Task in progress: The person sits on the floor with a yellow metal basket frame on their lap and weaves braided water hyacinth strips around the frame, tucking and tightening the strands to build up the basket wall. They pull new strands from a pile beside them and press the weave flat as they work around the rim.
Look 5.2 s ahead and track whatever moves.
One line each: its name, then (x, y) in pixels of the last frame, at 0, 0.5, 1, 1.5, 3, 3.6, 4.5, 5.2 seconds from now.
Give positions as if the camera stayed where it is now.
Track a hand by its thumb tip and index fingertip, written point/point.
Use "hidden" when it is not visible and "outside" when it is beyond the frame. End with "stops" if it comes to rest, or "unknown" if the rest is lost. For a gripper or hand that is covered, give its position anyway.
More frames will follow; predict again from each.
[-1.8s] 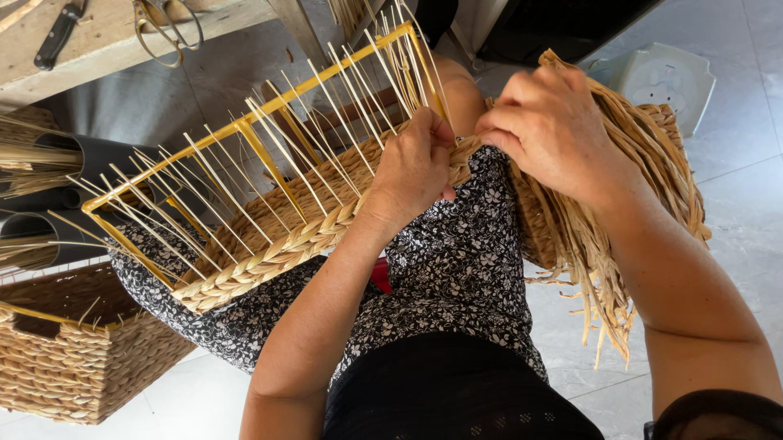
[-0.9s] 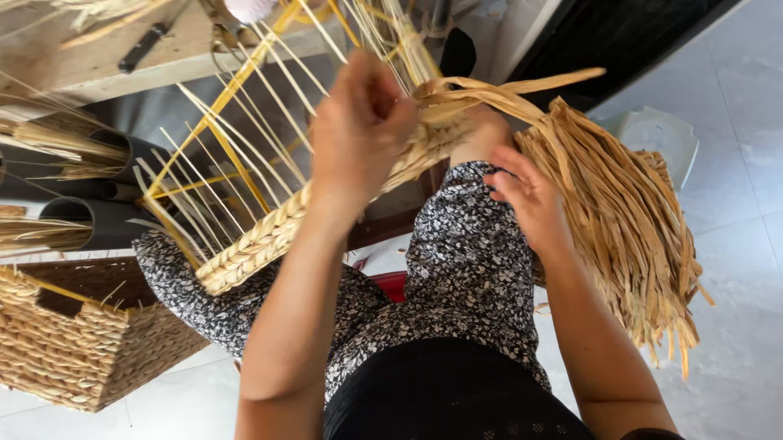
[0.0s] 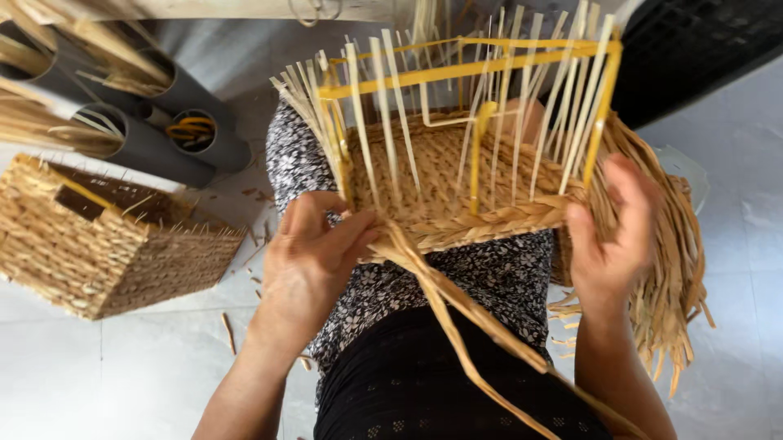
left hand: (371, 237)/(367, 215) (388, 237)/(382, 220) (385, 236)/(379, 221) (386, 224)/(374, 217) (393, 236)/(381, 233) (379, 225)/(386, 223) (346, 214)/(340, 204) (419, 246)/(420, 237)
right hand: (575, 206)/(604, 173) (406, 250)/(395, 241) (402, 215)/(389, 189) (451, 258)/(421, 267) (440, 215)/(420, 190) (416, 242)/(409, 238) (465, 258)/(482, 225) (441, 232)/(436, 226)

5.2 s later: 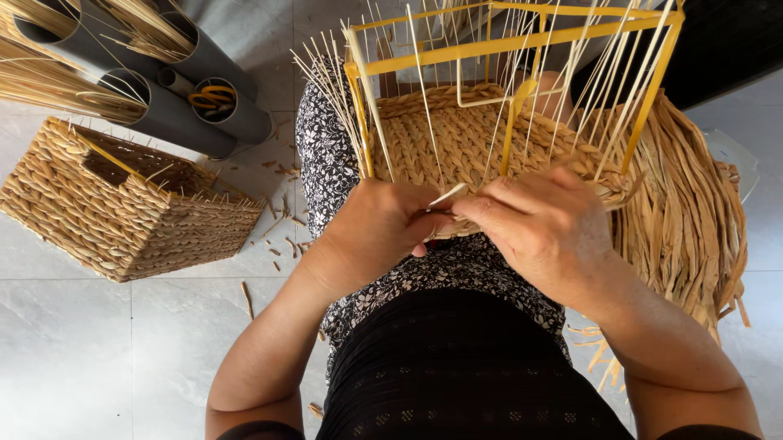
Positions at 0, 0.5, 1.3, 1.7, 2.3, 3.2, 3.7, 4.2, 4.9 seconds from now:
partly woven basket with yellow metal frame: (492, 144) (495, 138) (489, 141) (488, 142) (490, 142) (488, 141) (504, 139) (500, 136) (502, 131)
pair of dried water hyacinth strips: hidden hidden hidden hidden hidden hidden hidden (668, 188) (716, 193)
left hand: (446, 226)/(447, 216) (423, 219)/(435, 204) (451, 207)/(453, 197) (438, 199)/(443, 198) (468, 239)/(465, 195) (467, 203)/(473, 194) (473, 211)/(483, 195) (466, 218)/(470, 192) (415, 201)/(387, 154)
right hand: (470, 212)/(464, 205) (471, 205)/(460, 184) (503, 224)/(518, 195) (494, 212)/(512, 206) (531, 233)/(526, 218) (496, 201)/(514, 178) (566, 191)/(570, 187) (651, 146)/(668, 140) (730, 139)/(731, 134)

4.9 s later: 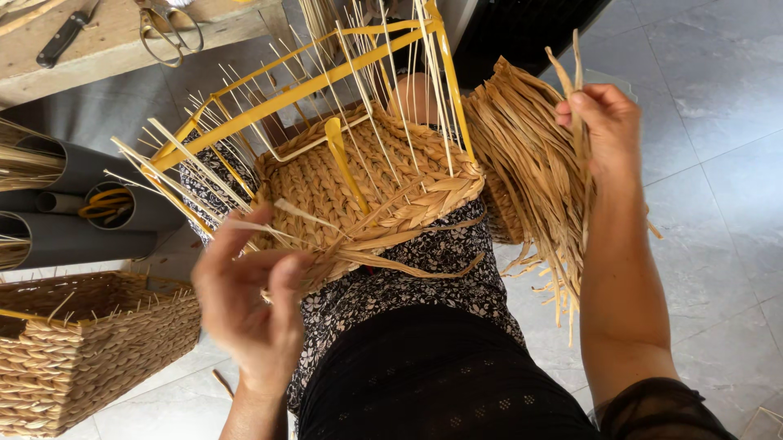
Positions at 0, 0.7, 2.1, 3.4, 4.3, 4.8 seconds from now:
partly woven basket with yellow metal frame: (343, 161) (335, 170) (341, 178) (347, 179) (343, 170) (347, 170)
pair of dried water hyacinth strips: (580, 134) (433, 226) (427, 215) (452, 213) (336, 153) (325, 123)
left hand: (286, 254)/(238, 223) (438, 254)/(427, 232) (351, 237)/(343, 228) (349, 230)/(337, 232) (381, 236)/(365, 238) (372, 213)/(361, 223)
right hand: (571, 86)/(570, 81) (445, 235)/(455, 218) (416, 242)/(415, 225) (396, 262)/(401, 249) (360, 215)/(357, 196) (388, 187)/(372, 128)

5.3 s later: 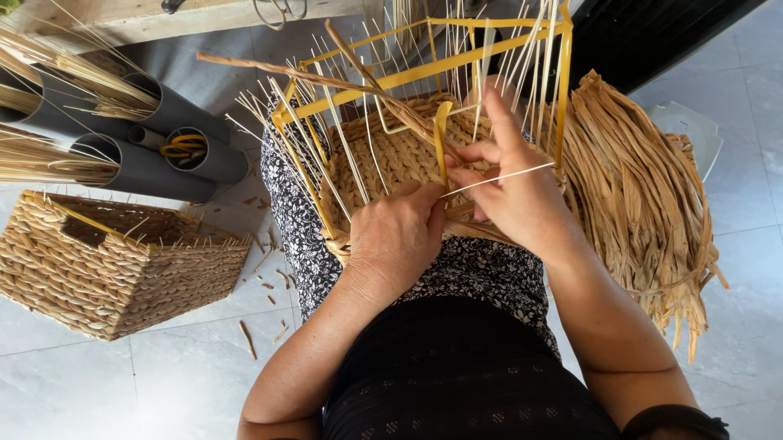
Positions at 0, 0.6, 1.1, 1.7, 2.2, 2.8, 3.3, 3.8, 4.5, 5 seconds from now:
pair of dried water hyacinth strips: (410, 116) (414, 139) (413, 142) (496, 185) (569, 198) (585, 194) (568, 193) (566, 197) hidden hidden
left hand: (439, 203)/(434, 204) (446, 207)/(437, 209) (448, 208)/(439, 209) (451, 208)/(435, 215) (399, 206)/(397, 199) (421, 134)/(440, 108) (443, 211)/(453, 205) (446, 223)/(460, 222) (463, 210)/(449, 202) (458, 219)/(453, 202)
right hand: (458, 173)/(490, 88) (472, 174)/(513, 102) (459, 188)/(497, 138) (534, 213)/(539, 204) (588, 207)/(603, 205) (639, 193)/(651, 188) (509, 275)/(527, 239) (516, 236)/(513, 219) (480, 219)/(482, 178) (464, 192)/(463, 176)

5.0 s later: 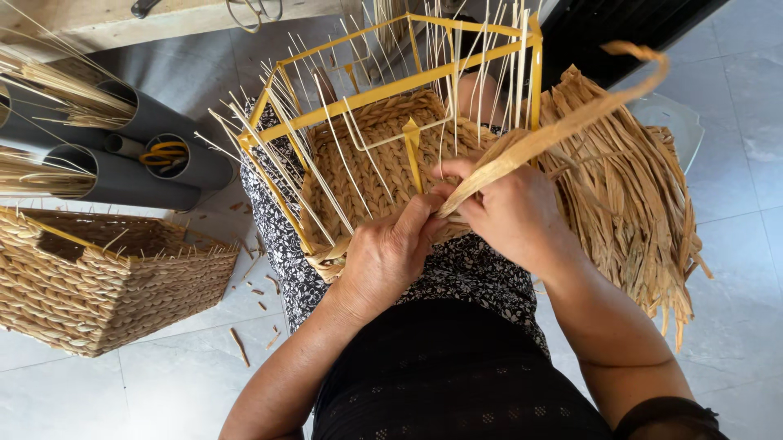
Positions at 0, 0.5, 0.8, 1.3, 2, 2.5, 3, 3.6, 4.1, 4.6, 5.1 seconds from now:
partly woven basket with yellow metal frame: (404, 149) (407, 152) (404, 149) (405, 152) (405, 151) (407, 149) (409, 150) (405, 150) (402, 150) (393, 156) (388, 158)
left hand: (441, 220)/(435, 203) (439, 210)/(433, 205) (454, 204)/(453, 195) (439, 205)/(444, 202) (437, 196)/(426, 196) (464, 206)/(453, 200) (453, 213)/(449, 197) (465, 200)/(464, 194) (390, 217)/(394, 198) (281, 231)/(281, 187) (266, 242)/(283, 227)
right hand: (447, 192)/(446, 176) (526, 206)/(506, 205) (487, 227)/(495, 203) (502, 211)/(509, 200) (483, 237)/(495, 223) (470, 206)/(476, 195) (473, 191)/(462, 168) (497, 223)/(503, 207) (502, 195)/(504, 189) (510, 172)/(512, 169) (619, 133)/(620, 123)

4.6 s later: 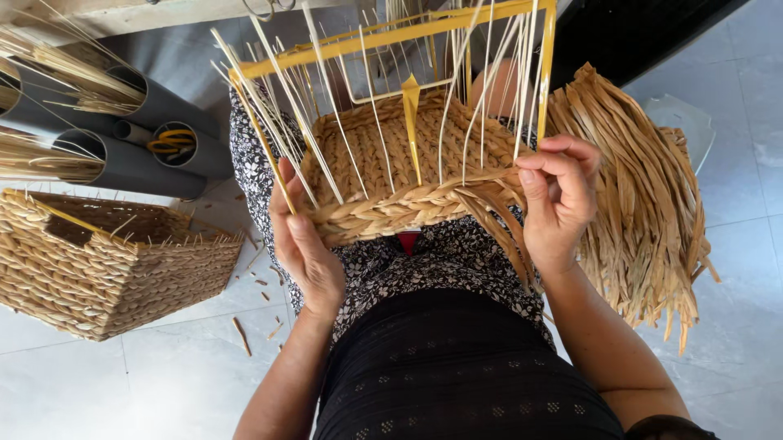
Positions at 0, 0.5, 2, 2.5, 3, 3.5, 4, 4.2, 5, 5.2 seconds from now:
dried water hyacinth strip: hidden hidden (681, 154) (491, 251) (513, 193) (488, 208) (485, 208) (485, 211) (494, 221) (521, 198)
left hand: (293, 218)/(293, 175) (277, 229)/(294, 215) (391, 262)/(391, 247) (486, 234)/(482, 219) (451, 203)/(445, 184) (449, 204)/(445, 195) (459, 215)/(450, 208) (457, 225)/(452, 215) (462, 187)/(459, 174) (493, 207)/(486, 195)
right hand: (524, 167)/(526, 163) (634, 131)/(635, 121) (689, 140)/(689, 135) (502, 262)/(507, 217) (532, 191)/(540, 189) (478, 200)/(485, 184) (478, 195)/(486, 186) (474, 210)/(473, 184) (503, 241)/(506, 223) (547, 197)/(539, 182)

